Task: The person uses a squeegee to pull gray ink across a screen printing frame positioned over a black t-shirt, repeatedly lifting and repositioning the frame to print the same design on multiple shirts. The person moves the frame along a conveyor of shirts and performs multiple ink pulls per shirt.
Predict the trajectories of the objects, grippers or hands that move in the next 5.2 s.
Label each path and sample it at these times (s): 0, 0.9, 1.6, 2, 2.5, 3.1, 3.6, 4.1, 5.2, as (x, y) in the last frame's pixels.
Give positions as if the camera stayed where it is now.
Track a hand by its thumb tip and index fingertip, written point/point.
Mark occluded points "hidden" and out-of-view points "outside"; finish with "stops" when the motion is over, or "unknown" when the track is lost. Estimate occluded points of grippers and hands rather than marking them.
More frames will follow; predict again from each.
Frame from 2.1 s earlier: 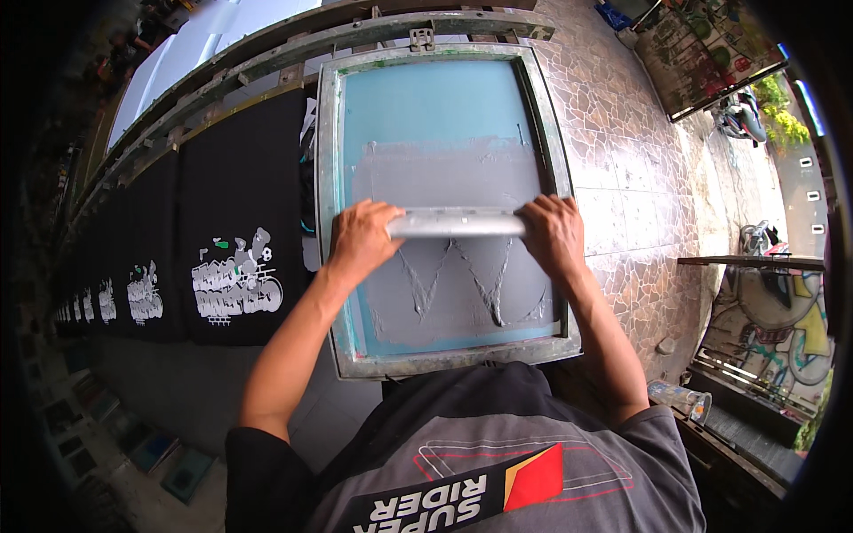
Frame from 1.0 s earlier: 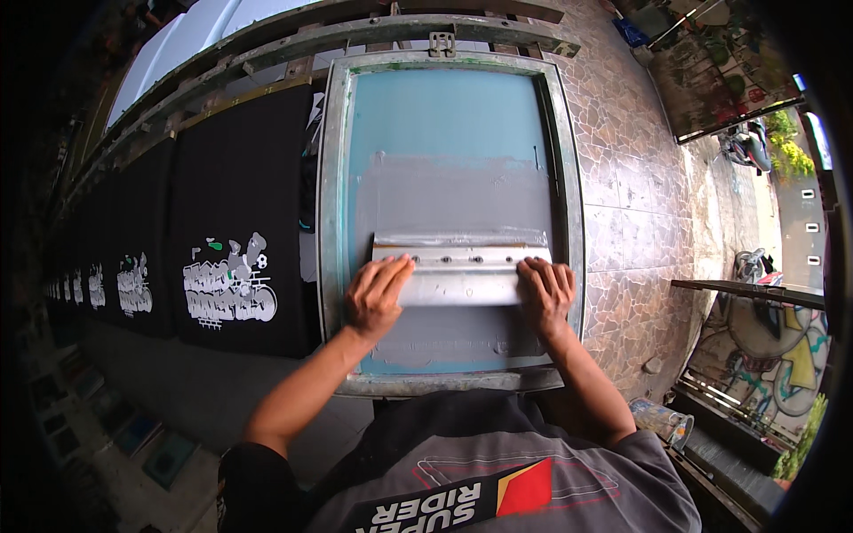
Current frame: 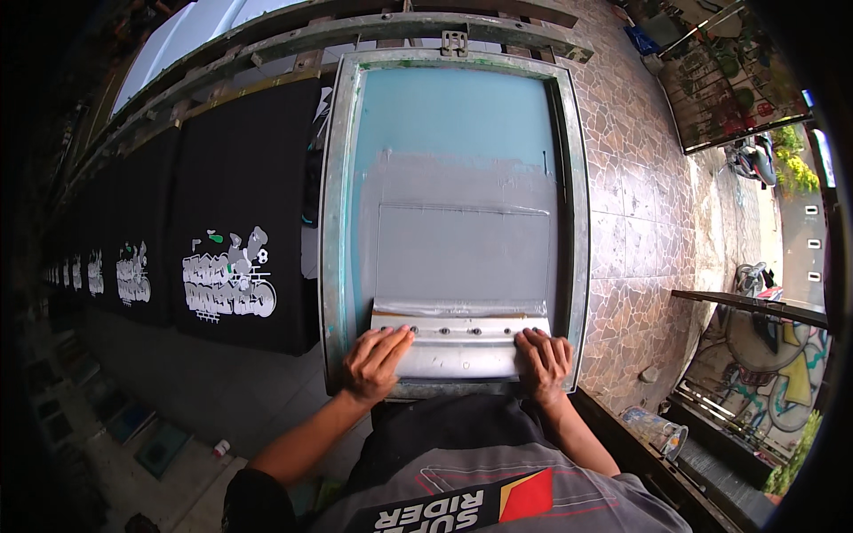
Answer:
metal squeegee: (460, 345) (459, 364) (459, 367) (458, 371) (463, 379) (602, 391) (671, 357) (701, 258) (672, 38)
screen printing frame with blue mesh: (456, 217) (456, 217) (456, 217) (455, 218) (457, 217) (618, 230) (690, 243) (688, 148) outside
left hand: (396, 344)/(409, 333) (395, 375)/(410, 358) (329, 344)/(319, 342) (328, 345)/(336, 359) (321, 330)/(331, 340) (532, 352)/(511, 359) (657, 313)/(629, 315) (679, 195)/(653, 197) outside/(625, 14)
right hand: (525, 350)/(521, 332) (525, 378)/(514, 356) (574, 346)/(589, 326) (589, 325)/(572, 341) (610, 301)/(585, 317) (704, 341)/(681, 359) (741, 336)/(721, 337) (758, 225)/(739, 235) (695, 20)/(691, 34)

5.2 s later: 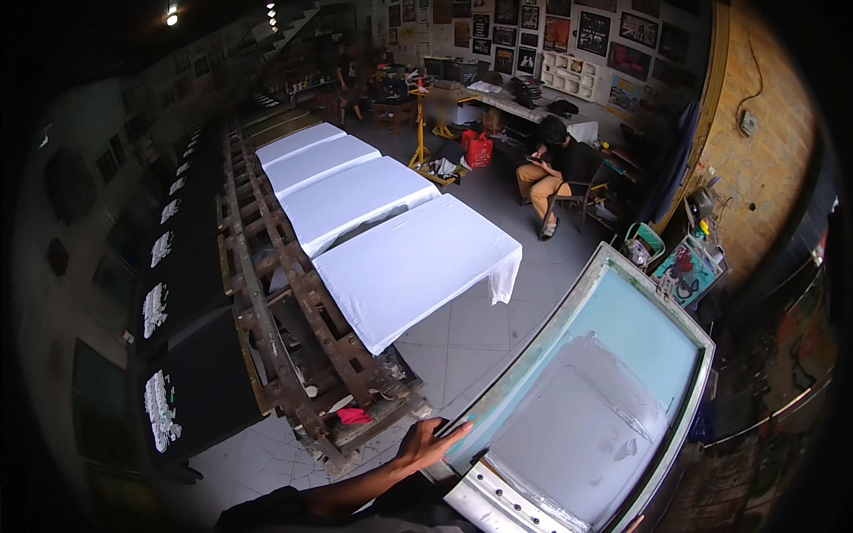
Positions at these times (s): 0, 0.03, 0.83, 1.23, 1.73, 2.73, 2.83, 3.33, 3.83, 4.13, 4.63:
metal squeegee: (507, 508) (514, 499) (561, 291) (561, 226) (536, 185) (429, 136) (420, 133) (379, 126) (358, 116) (358, 108) (357, 101)
screen printing frame with blue mesh: (586, 400) (589, 391) (533, 220) (517, 184) (481, 159) (387, 123) (379, 122) (340, 121) (331, 113) (341, 103) (346, 98)
left hand: (471, 428)/(457, 441) (473, 420)/(458, 436) (472, 257)/(468, 286) (487, 217)/(493, 236) (478, 187)/(491, 205) (386, 137)/(396, 151) (380, 134)/(389, 147) (345, 127)/(354, 138) (322, 117)/(330, 126) (325, 109)/(330, 116) (328, 98)/(331, 104)
right hand: (647, 490)/(623, 502) (652, 481)/(628, 494) (626, 242)/(621, 262) (592, 183)/(593, 199) (538, 146)/(539, 158) (429, 112)/(430, 121) (419, 111)/(421, 119) (377, 111)/(380, 117) (366, 103)/(369, 109) (372, 95)/(375, 101) (372, 91)/(377, 97)

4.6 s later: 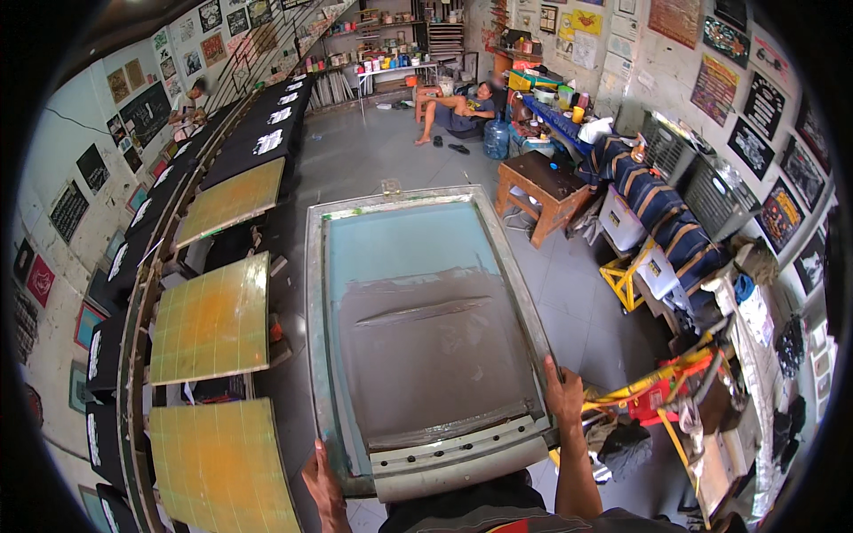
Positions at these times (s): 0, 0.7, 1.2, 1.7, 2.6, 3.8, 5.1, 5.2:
metal squeegee: (458, 460) (433, 257) (400, 176) (349, 142) (309, 130) (300, 131) stops
screen printing frame with blue mesh: (424, 333) (413, 184) (367, 138) (312, 130) (266, 149) (260, 159) stops
left hand: (315, 438)/(331, 466) (341, 217)/(345, 244) (325, 172)/(332, 191) (291, 154)/(301, 165) (285, 147)/(300, 147) (284, 165)/(295, 165) (292, 134)/(283, 135) (293, 134)/(285, 134)
right hand: (548, 358)/(554, 374) (511, 201)/(512, 227) (443, 129)/(451, 142) (368, 104)/(372, 114) (291, 111)/(296, 118) (285, 123)/(286, 125) (294, 120)/(291, 121) (295, 119)/(291, 120)

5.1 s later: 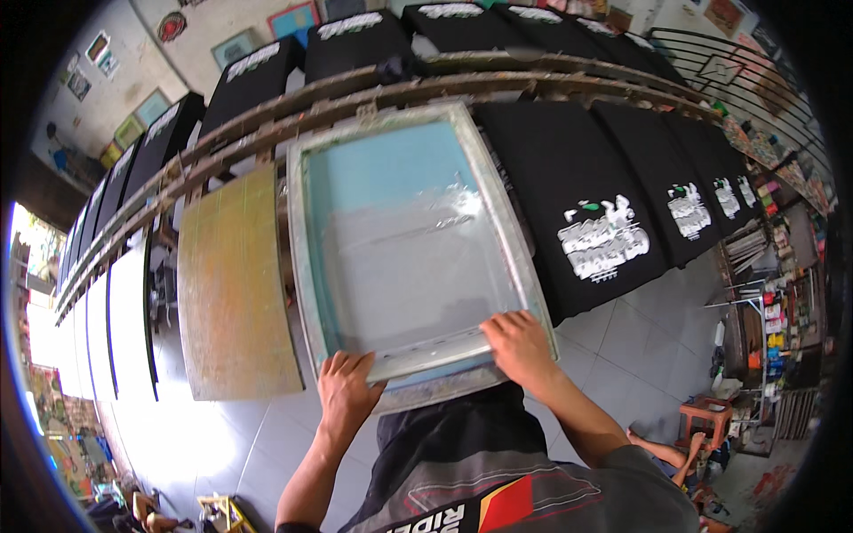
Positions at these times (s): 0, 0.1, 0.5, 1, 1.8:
metal squeegee: (431, 354) (435, 360) (420, 291) (416, 275) (439, 361)
left hand: (383, 381)/(375, 354) (383, 384)/(380, 358) (361, 309)/(359, 290) (359, 300)/(360, 274) (382, 385)/(385, 356)
right hand: (495, 341)/(489, 332) (498, 344)/(490, 334) (487, 274)/(471, 260) (476, 257)/(464, 249) (499, 337)/(489, 330)

